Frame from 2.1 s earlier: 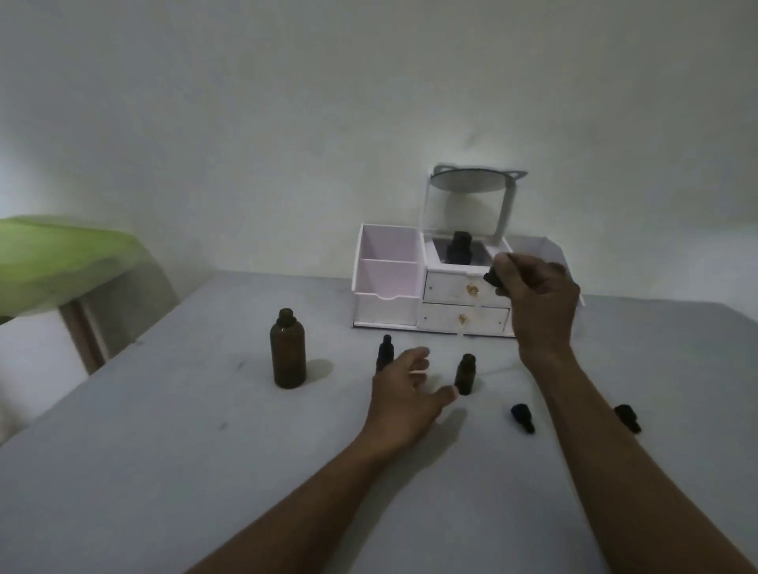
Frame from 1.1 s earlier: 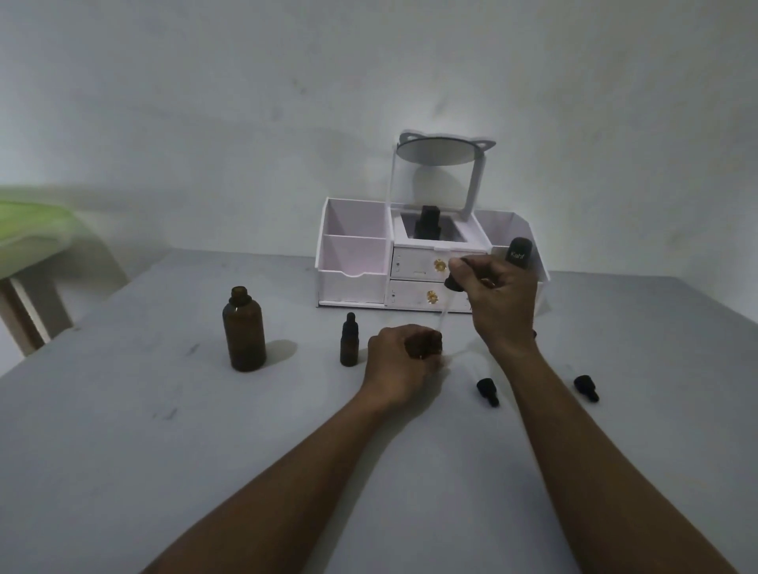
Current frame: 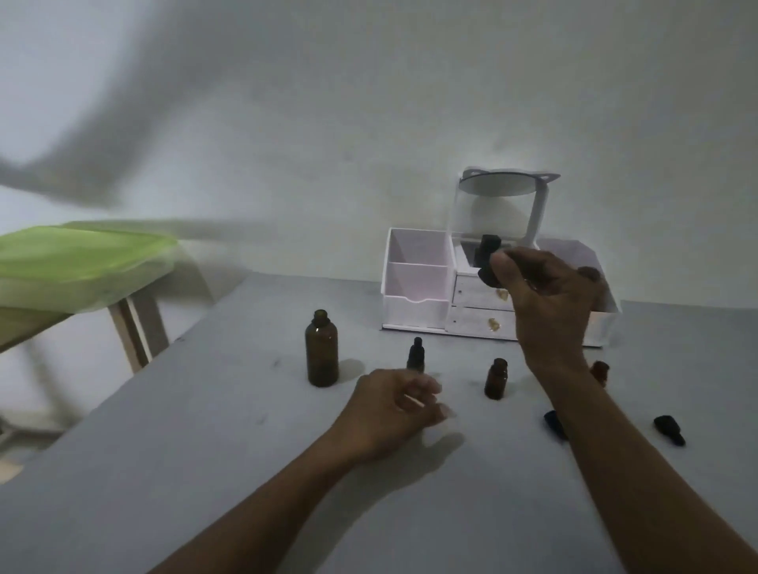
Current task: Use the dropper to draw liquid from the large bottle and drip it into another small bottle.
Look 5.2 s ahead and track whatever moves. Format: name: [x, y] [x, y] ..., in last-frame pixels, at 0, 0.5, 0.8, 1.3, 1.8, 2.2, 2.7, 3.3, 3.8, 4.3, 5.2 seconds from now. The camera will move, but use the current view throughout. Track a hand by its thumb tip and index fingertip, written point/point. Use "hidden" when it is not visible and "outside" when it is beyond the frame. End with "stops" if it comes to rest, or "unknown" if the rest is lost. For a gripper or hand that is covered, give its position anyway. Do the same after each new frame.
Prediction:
large glass dropper with black cap: [489, 276] [356, 258] [340, 262] [317, 310] [318, 315] [320, 267] [482, 237] [523, 297] [517, 305] [508, 311] [452, 246]
left hand: [447, 406]/[440, 387] [320, 359]/[291, 319] [331, 349]/[314, 318] [328, 347]/[312, 325] [328, 347]/[312, 325] [327, 352]/[304, 319] [410, 394]/[402, 383] [510, 380]/[477, 343] [505, 379]/[489, 356] [501, 380]/[486, 355] [394, 395]/[385, 380]
right hand: [496, 254]/[502, 244] [354, 240]/[357, 231] [335, 244]/[338, 240] [303, 291]/[307, 290] [307, 293]/[307, 297] [310, 244]/[314, 245] [490, 215]/[487, 212] [525, 274]/[527, 272] [519, 279]/[521, 281] [504, 287]/[507, 288] [456, 226]/[456, 219]

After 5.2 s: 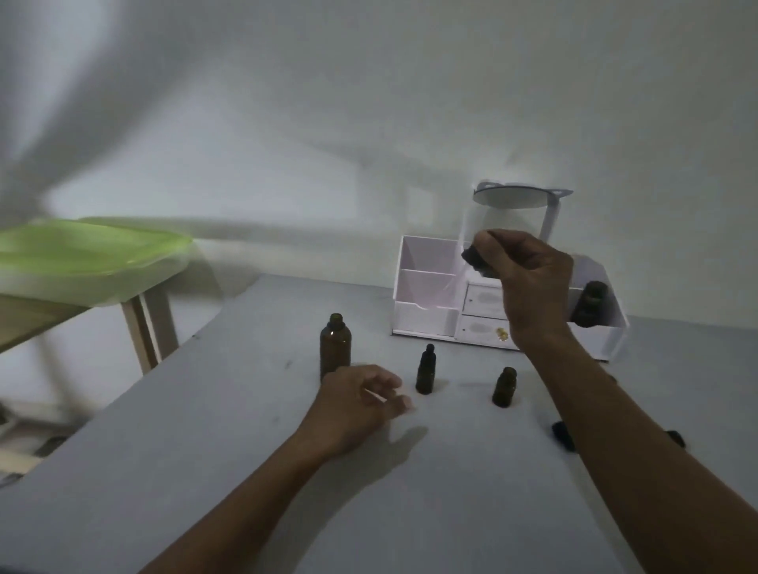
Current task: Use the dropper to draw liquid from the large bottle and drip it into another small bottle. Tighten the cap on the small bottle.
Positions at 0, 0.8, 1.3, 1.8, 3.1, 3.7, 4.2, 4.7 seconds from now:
large glass dropper with black cap: [474, 257] [350, 275] [335, 316] stops
small black dropper cap: [561, 434] [561, 434] [561, 434] [561, 434] [538, 348] [512, 368] stops
left hand: [411, 400]/[402, 384] [344, 355]/[325, 328] [341, 358]/[319, 327] [449, 415]/[440, 407] [521, 390]/[514, 369] [516, 389]/[515, 370] [513, 389]/[513, 372] [513, 394]/[516, 375]
right hand: [480, 238]/[480, 231] [346, 257]/[346, 254] [327, 310]/[337, 288] [516, 393]/[519, 382] [527, 346]/[534, 332] [496, 370]/[502, 354] [497, 375]/[508, 353] [505, 370]/[506, 351]

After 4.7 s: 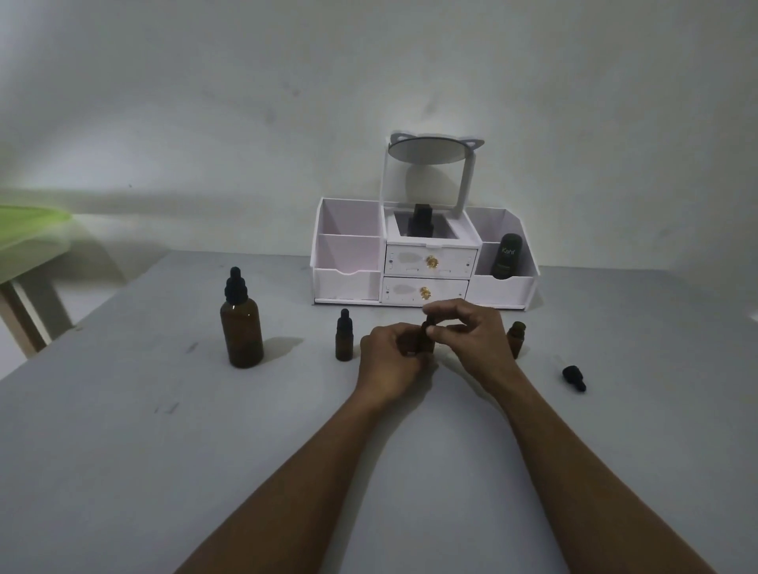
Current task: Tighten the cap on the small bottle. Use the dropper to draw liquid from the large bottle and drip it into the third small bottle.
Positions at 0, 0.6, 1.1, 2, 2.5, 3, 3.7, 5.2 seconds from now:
large glass dropper with black cap: [236, 290] [236, 290] [236, 290] [244, 290] [245, 292] [247, 292] [243, 246] [562, 261]
left hand: [431, 350]/[434, 331] [433, 349]/[434, 331] [437, 354]/[434, 329] [252, 331]/[220, 296] [248, 328]/[240, 305] [252, 326]/[242, 307] [252, 326]/[234, 301] [543, 347]/[513, 318]
right hand: [424, 328]/[424, 309] [418, 326]/[427, 311] [423, 327]/[427, 312] [231, 272]/[236, 261] [227, 274]/[231, 270] [231, 269]/[234, 273] [222, 225]/[227, 224] [567, 242]/[564, 242]

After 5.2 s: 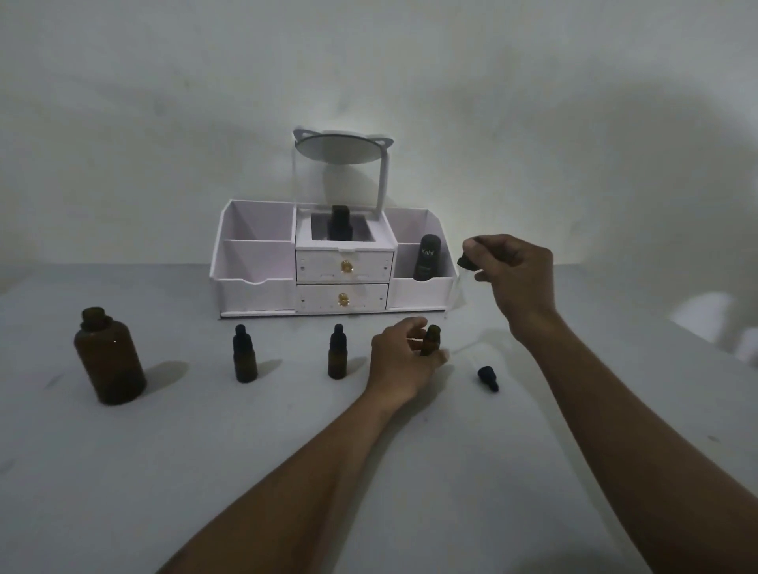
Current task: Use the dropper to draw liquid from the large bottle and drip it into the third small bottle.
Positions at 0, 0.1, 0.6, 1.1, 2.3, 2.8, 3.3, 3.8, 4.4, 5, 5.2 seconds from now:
large glass dropper with black cap: [469, 262] [467, 265] [459, 271] [450, 282] [210, 221] [117, 236] [80, 302] [92, 317] [93, 316] [76, 240] [108, 166]
left hand: [455, 350]/[428, 321] [450, 352]/[433, 327] [438, 351]/[428, 326] [436, 349]/[425, 325] [110, 393]/[100, 392] [114, 355]/[88, 320] [113, 353]/[102, 331] [111, 349]/[104, 329] [112, 350]/[105, 331] [115, 367]/[88, 324] [90, 396]/[55, 378]
right hand: [469, 243]/[466, 242] [466, 246]/[464, 245] [457, 253]/[457, 252] [450, 262]/[449, 265] [217, 203]/[213, 191] [122, 216]/[118, 205] [63, 282]/[73, 279] [73, 292]/[81, 293] [77, 288]/[84, 298] [62, 213]/[68, 212] [109, 137]/[105, 134]

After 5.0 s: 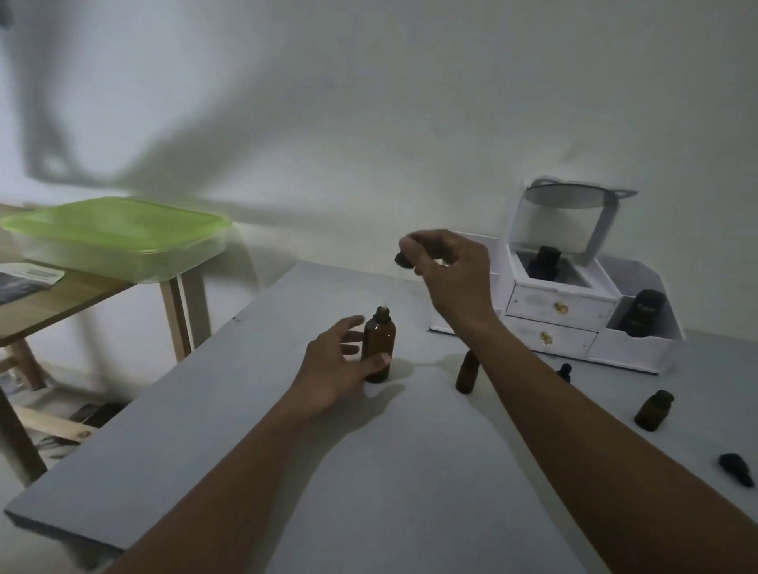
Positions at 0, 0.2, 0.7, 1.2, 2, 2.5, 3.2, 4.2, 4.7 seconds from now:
large glass dropper with black cap: [405, 259] [456, 212] [660, 269] [753, 332] [726, 340] [710, 352] [730, 332] [441, 258] [426, 254]
left hand: [389, 355]/[366, 317] [379, 373]/[356, 353] [627, 468]/[607, 435] [694, 422]/[642, 373] [676, 417]/[657, 390] [672, 416]/[654, 391] [682, 427]/[646, 380] [387, 352]/[358, 314] [397, 354]/[381, 328]
right hand: [405, 240]/[403, 239] [465, 192]/[463, 190] [670, 249]/[659, 249] [757, 310]/[755, 311] [732, 321]/[724, 323] [714, 332]/[709, 338] [736, 311]/[730, 311] [447, 243]/[446, 236] [431, 236]/[429, 231]

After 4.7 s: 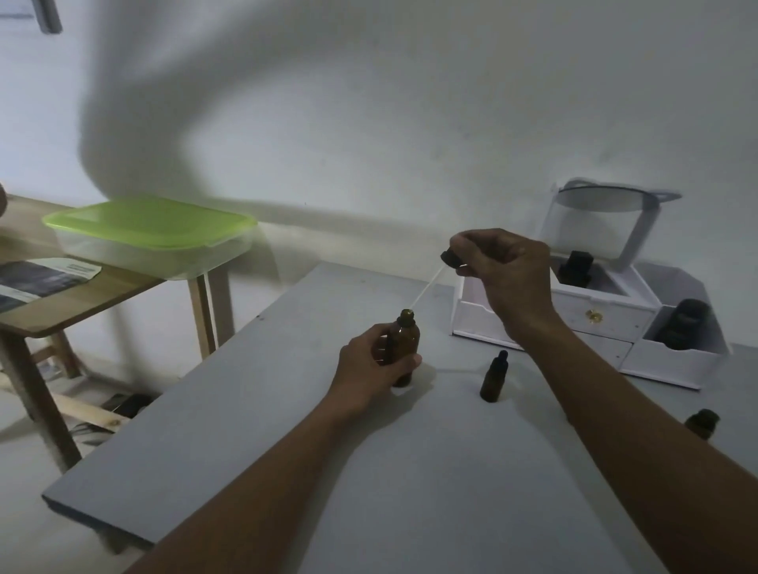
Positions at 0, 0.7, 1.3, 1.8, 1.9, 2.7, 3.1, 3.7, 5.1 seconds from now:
large glass dropper with black cap: [452, 258] [406, 316] [406, 317] [406, 317] [406, 317] [556, 203] [719, 278] outside outside
left hand: [419, 358]/[404, 331] [415, 357]/[405, 332] [415, 357]/[406, 334] [414, 356]/[403, 334] [415, 357]/[402, 333] [414, 385]/[396, 361] [642, 452]/[624, 429] [736, 449]/[679, 391] [714, 442]/[694, 408]
right hand: [458, 240]/[456, 235] [403, 297]/[403, 298] [404, 299]/[403, 303] [402, 295]/[403, 302] [401, 295]/[402, 301] [569, 178]/[562, 176] [730, 253]/[716, 253] outside outside

